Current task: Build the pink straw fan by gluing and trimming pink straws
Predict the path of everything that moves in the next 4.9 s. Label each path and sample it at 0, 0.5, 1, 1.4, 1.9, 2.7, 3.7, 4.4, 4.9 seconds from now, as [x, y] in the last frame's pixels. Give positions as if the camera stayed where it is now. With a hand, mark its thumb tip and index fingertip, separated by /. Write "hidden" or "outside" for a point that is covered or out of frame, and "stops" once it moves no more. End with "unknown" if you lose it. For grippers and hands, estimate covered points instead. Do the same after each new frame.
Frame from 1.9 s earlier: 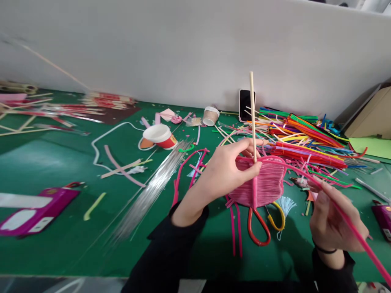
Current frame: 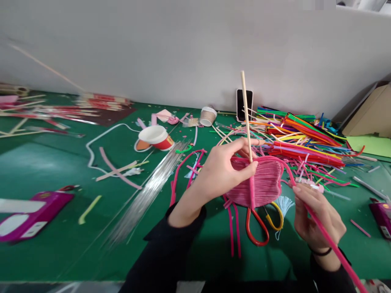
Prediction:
pink woven fan with wooden stick: [254, 182] [253, 183] [255, 182] [254, 183] [254, 184] [250, 185] [250, 184] [245, 185] [244, 185]
long pink straw: [313, 216] [299, 212] [284, 189] [283, 189] [284, 189] [280, 187] [284, 186] [272, 184] [270, 184]
right hand: [295, 197]/[292, 189] [301, 205]/[291, 197] [288, 200]/[284, 182] [291, 197]/[283, 180] [290, 195]/[284, 178] [284, 195]/[281, 178] [290, 200]/[287, 185] [276, 200]/[271, 182] [272, 202]/[270, 182]

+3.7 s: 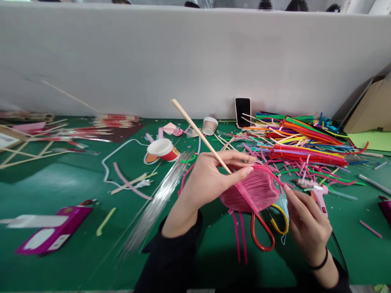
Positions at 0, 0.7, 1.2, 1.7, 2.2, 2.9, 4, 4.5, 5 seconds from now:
pink woven fan with wooden stick: [249, 189] [246, 190] [244, 190] [244, 188] [245, 188] [245, 189] [244, 189] [244, 189] [249, 199]
long pink straw: [284, 189] [272, 187] [270, 187] [278, 199] [271, 191] [272, 191] [271, 190] [271, 190] [275, 210]
left hand: [254, 168]/[254, 162] [250, 170]/[255, 162] [250, 171]/[255, 162] [248, 165]/[251, 159] [249, 165]/[252, 159] [251, 166]/[252, 159] [251, 165]/[253, 161] [251, 166]/[252, 161] [252, 180]/[259, 171]
right hand: [291, 203]/[286, 188] [277, 203]/[270, 185] [274, 205]/[269, 185] [280, 209]/[274, 191] [277, 207]/[269, 190] [278, 203]/[269, 191] [276, 203]/[268, 190] [275, 203]/[268, 191] [272, 188]/[270, 182]

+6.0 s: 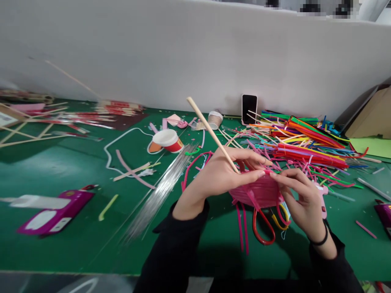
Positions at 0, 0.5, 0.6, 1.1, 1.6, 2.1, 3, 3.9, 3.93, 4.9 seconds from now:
pink woven fan with wooden stick: [254, 189] [254, 187] [254, 187] [255, 186] [255, 185] [248, 152] [274, 161] [249, 158] [249, 158] [250, 169]
long pink straw: [279, 199] [281, 197] [281, 197] [283, 195] [283, 194] [298, 167] [314, 175] hidden hidden [288, 170]
small light pink glue gun: [321, 191] [321, 191] [321, 191] [321, 191] [321, 191] [321, 191] [321, 191] [322, 194] [325, 195] [318, 153]
left hand: [263, 172]/[270, 165] [255, 173]/[264, 157] [254, 176]/[266, 152] [258, 169]/[268, 156] [259, 166]/[265, 149] [226, 136]/[220, 119] [246, 157]/[256, 154] [237, 157]/[244, 152] [237, 157]/[244, 152] [240, 162]/[244, 158]
right hand: [282, 185]/[270, 175] [287, 181]/[274, 170] [287, 180]/[275, 170] [286, 178]/[276, 167] [280, 175]/[278, 167] [339, 179]/[330, 186] [290, 176]/[287, 164] [312, 194]/[322, 197] [314, 194]/[324, 196] [306, 159]/[313, 163]

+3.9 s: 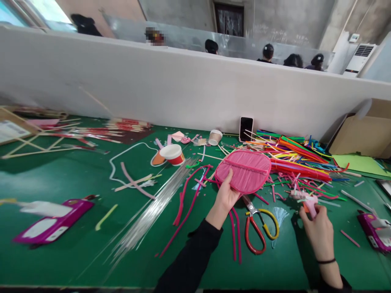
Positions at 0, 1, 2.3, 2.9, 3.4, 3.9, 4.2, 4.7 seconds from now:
pink woven fan with wooden stick: [244, 171] [244, 181] [264, 195] [279, 188] stops
long pink straw: hidden [278, 181] [287, 206] [297, 203] stops
small light pink glue gun: [309, 203] [300, 165] [294, 170] [308, 167] stops
left hand: [233, 169]/[239, 165] [235, 174]/[239, 171] [257, 185]/[255, 178] [245, 175]/[242, 172] [245, 177]/[243, 182] [247, 178]/[244, 176] [243, 177]/[250, 173] [239, 180]/[251, 172]
right hand: [302, 204]/[312, 206] [293, 171]/[300, 175] [279, 179]/[284, 179] [293, 175]/[297, 175] stops

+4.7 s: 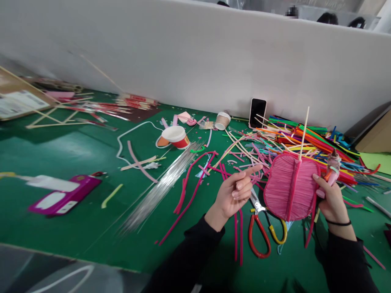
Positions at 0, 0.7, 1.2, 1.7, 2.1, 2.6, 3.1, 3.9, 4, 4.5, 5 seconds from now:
pink woven fan with wooden stick: [293, 187] [289, 188] [277, 193] [274, 192] [274, 193] [273, 194] [271, 193] [274, 212] [273, 213] [271, 225] [267, 229]
long pink straw: [314, 208] [311, 211] [305, 218] [302, 215] [303, 217] [303, 219] [302, 211] [308, 219] [310, 221] [297, 208] [282, 204]
small light pink glue gun: [334, 169] [331, 170] [325, 169] [335, 170] [323, 171] [322, 172] [326, 176] [355, 222] [352, 226] [349, 236] [349, 236]
left hand: [247, 175]/[261, 167] [252, 167]/[252, 157] [270, 185]/[268, 180] [268, 185]/[265, 180] [267, 184]/[264, 179] [267, 184]/[263, 179] [261, 177]/[254, 155] [264, 192]/[261, 169] [264, 194]/[259, 167] [256, 213]/[259, 177] [253, 224]/[271, 197]
right hand: [312, 175]/[317, 177] [309, 175]/[313, 176] [308, 176]/[306, 175] [310, 175]/[313, 181] [301, 180]/[304, 180] [299, 180]/[302, 177] [305, 184]/[303, 180] [335, 226]/[339, 235] [336, 232]/[342, 241] [310, 218]/[304, 215] [285, 209]/[281, 210]

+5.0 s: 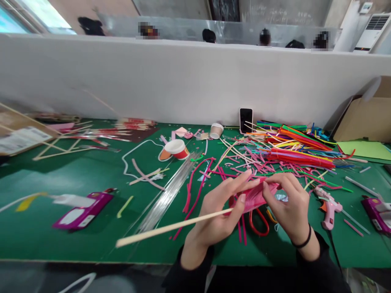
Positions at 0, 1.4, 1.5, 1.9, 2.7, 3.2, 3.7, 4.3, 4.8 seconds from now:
pink woven fan with wooden stick: [254, 196] [250, 195] [249, 194] [245, 192] [238, 192] [240, 188] [248, 203] [247, 209] [248, 214]
long pink straw: [264, 180] [254, 176] [253, 176] [266, 177] [253, 175] [260, 172] [266, 190] [272, 220] [273, 220]
left hand: [244, 196]/[252, 171] [237, 190]/[243, 166] [236, 190]/[242, 167] [226, 187]/[227, 165] [219, 184]/[217, 166] [231, 167]/[237, 152] [242, 173]/[247, 156] [240, 175]/[246, 162] [241, 177]/[249, 164]
right hand: [267, 183]/[264, 184] [258, 178]/[255, 176] [256, 177]/[252, 176] [279, 169]/[270, 164] [258, 182]/[251, 176] [260, 182]/[257, 174] [266, 192]/[264, 187] [266, 196]/[261, 191] [268, 196]/[263, 191]

